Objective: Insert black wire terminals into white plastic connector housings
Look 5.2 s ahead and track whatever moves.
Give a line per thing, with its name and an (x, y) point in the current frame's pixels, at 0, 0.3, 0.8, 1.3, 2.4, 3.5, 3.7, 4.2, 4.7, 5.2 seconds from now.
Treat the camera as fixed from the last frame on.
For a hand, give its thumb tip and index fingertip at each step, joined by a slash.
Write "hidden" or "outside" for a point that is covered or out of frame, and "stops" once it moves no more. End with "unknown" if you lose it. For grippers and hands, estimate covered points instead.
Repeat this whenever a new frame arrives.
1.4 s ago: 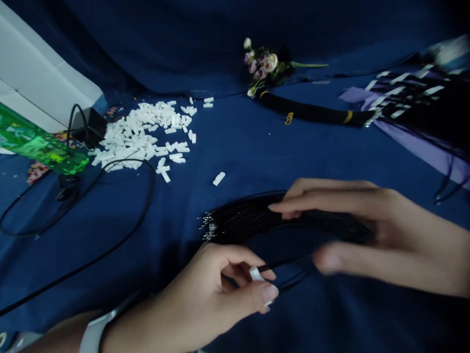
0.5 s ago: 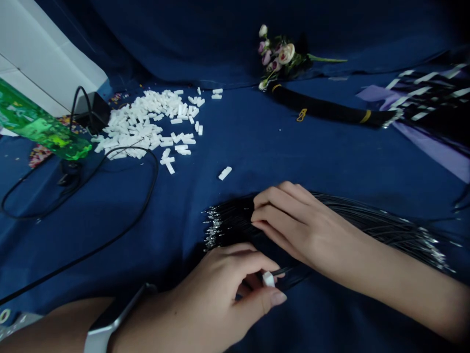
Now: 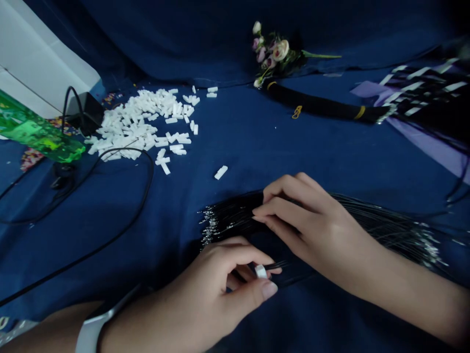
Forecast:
white plastic connector housing: (261, 273) (256, 261) (244, 241) (243, 240) (238, 231) (237, 233) (238, 233) (240, 235) (241, 235) (244, 245)
black wire with metal terminals: hidden (330, 213) (281, 206) (279, 209) (282, 219) (275, 223) (274, 223) (273, 225) (270, 228) (264, 236)
left hand: (281, 284)/(282, 276) (280, 270)/(275, 254) (262, 238)/(253, 231) (257, 235)/(252, 230) (247, 230)/(244, 221) (245, 236)/(248, 224) (247, 236)/(249, 223) (248, 235)/(251, 223) (251, 234)/(251, 223) (254, 244)/(253, 234)
right hand: (264, 210)/(258, 218) (278, 199)/(276, 208) (303, 204)/(288, 206) (301, 203)/(292, 210) (316, 214)/(302, 228) (297, 214)/(286, 225) (298, 214)/(285, 225) (302, 220)/(281, 232) (301, 224)/(274, 232) (309, 240)/(285, 256)

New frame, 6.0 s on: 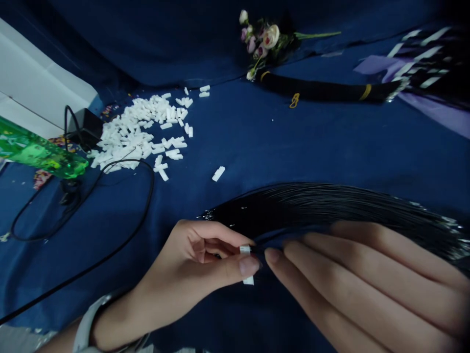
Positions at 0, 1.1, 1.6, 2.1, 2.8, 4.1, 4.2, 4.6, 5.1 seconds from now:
white plastic connector housing: (247, 264) (249, 268) (250, 279) (246, 252) (249, 254) (249, 254) (249, 252) (250, 258) (255, 264)
left hand: (261, 271)/(262, 247) (262, 276)/(265, 246) (263, 279)/(261, 259) (259, 263)/(260, 237) (255, 261)/(264, 254) (254, 258)/(263, 256) (254, 259)/(263, 257) (254, 260)/(263, 257) (257, 265)/(270, 260)

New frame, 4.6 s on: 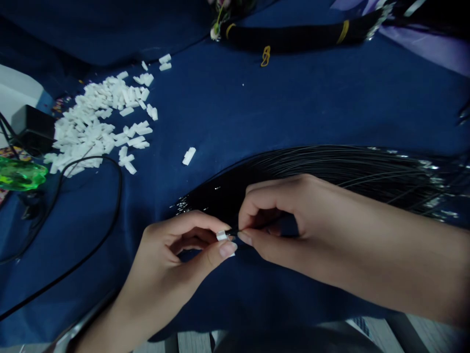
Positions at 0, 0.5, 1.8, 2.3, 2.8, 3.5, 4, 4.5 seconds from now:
white plastic connector housing: (223, 238) (229, 244) (220, 240) (218, 246) (218, 246) (224, 243) (220, 242) (194, 210)
black wire with metal terminals: (236, 231) (237, 235) hidden (234, 229) (233, 230) (230, 233) (226, 230) hidden
left hand: (230, 240)/(234, 235) (233, 244)/(241, 238) (233, 235)/(229, 224) (234, 248)/(228, 224) (233, 248)/(227, 225) (241, 247)/(242, 230) (234, 237)/(235, 230) (200, 198)/(204, 191)

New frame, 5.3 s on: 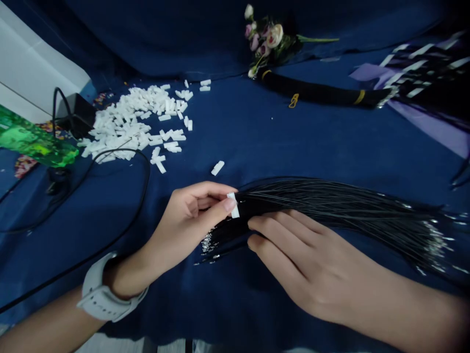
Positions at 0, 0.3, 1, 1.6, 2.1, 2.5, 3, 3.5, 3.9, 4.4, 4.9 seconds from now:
white plastic connector housing: (233, 205) (234, 214) (237, 222) (238, 222) (238, 227) (241, 232) (240, 230) (245, 238) (244, 239) (245, 240) (231, 215)
black wire with metal terminals: (242, 242) (270, 210) (273, 216) (273, 219) (267, 223) (260, 224) (256, 230) (258, 226) (257, 230) (257, 230) hidden
left hand: (239, 200)/(241, 193) (237, 211)/(243, 200) (241, 214)/(248, 202) (240, 216)/(246, 204) (244, 221)/(253, 210) (247, 226)/(255, 213) (247, 225)/(258, 211) (247, 235)/(268, 222) (246, 236)/(268, 224) (245, 237)/(266, 227) (237, 211)/(240, 205)
right hand: (264, 242)/(255, 246) (295, 217)/(282, 218) (296, 210)/(293, 220) (297, 216)/(296, 231) (299, 223)/(288, 240) (285, 220)/(277, 234) (278, 239)/(271, 250) (282, 227)/(269, 237) (283, 231)/(270, 243) (278, 233)/(266, 241) unknown

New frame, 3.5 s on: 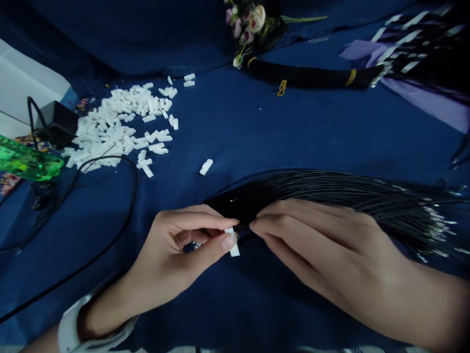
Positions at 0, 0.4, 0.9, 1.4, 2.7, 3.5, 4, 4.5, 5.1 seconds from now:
white plastic connector housing: (232, 241) (233, 242) (233, 243) (218, 217) (212, 214) (212, 216) (215, 218) (228, 226) (232, 235)
black wire with metal terminals: hidden hidden hidden hidden (272, 207) (269, 210) (268, 211) (246, 230) (244, 237)
left hand: (236, 237)/(254, 223) (236, 238)/(255, 225) (235, 238)/(254, 229) (225, 212)/(227, 205) (214, 202)/(212, 210) (215, 203)/(213, 210) (217, 207)/(219, 212) (231, 226)/(242, 210) (239, 236)/(250, 224)

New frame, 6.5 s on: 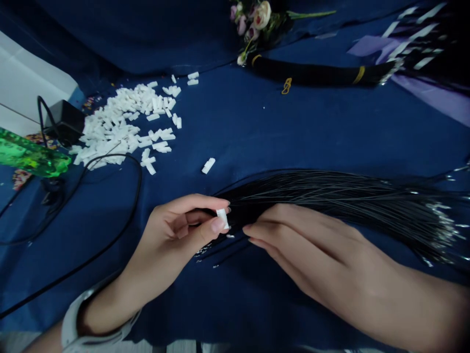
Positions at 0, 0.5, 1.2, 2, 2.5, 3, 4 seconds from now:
white plastic connector housing: (222, 220) (225, 222) (228, 225) (232, 234) (229, 227) (228, 225) (221, 224)
black wire with metal terminals: (240, 236) (246, 228) (245, 232) (246, 242) hidden hidden hidden
black wire with metal terminals: hidden hidden (241, 253) (241, 253) (234, 254) (241, 275) (255, 231)
left hand: (227, 218)/(229, 205) (230, 220)/(232, 210) (232, 220)/(236, 213) (240, 230)/(238, 220) (240, 229)/(236, 212) (236, 227)/(234, 213) (234, 228)/(227, 214)
right hand: (268, 241)/(250, 241) (270, 227)/(264, 244) (273, 228)/(263, 243) (290, 263)/(262, 272) (255, 260)/(245, 258) (259, 255)/(248, 264) (274, 227)/(264, 233)

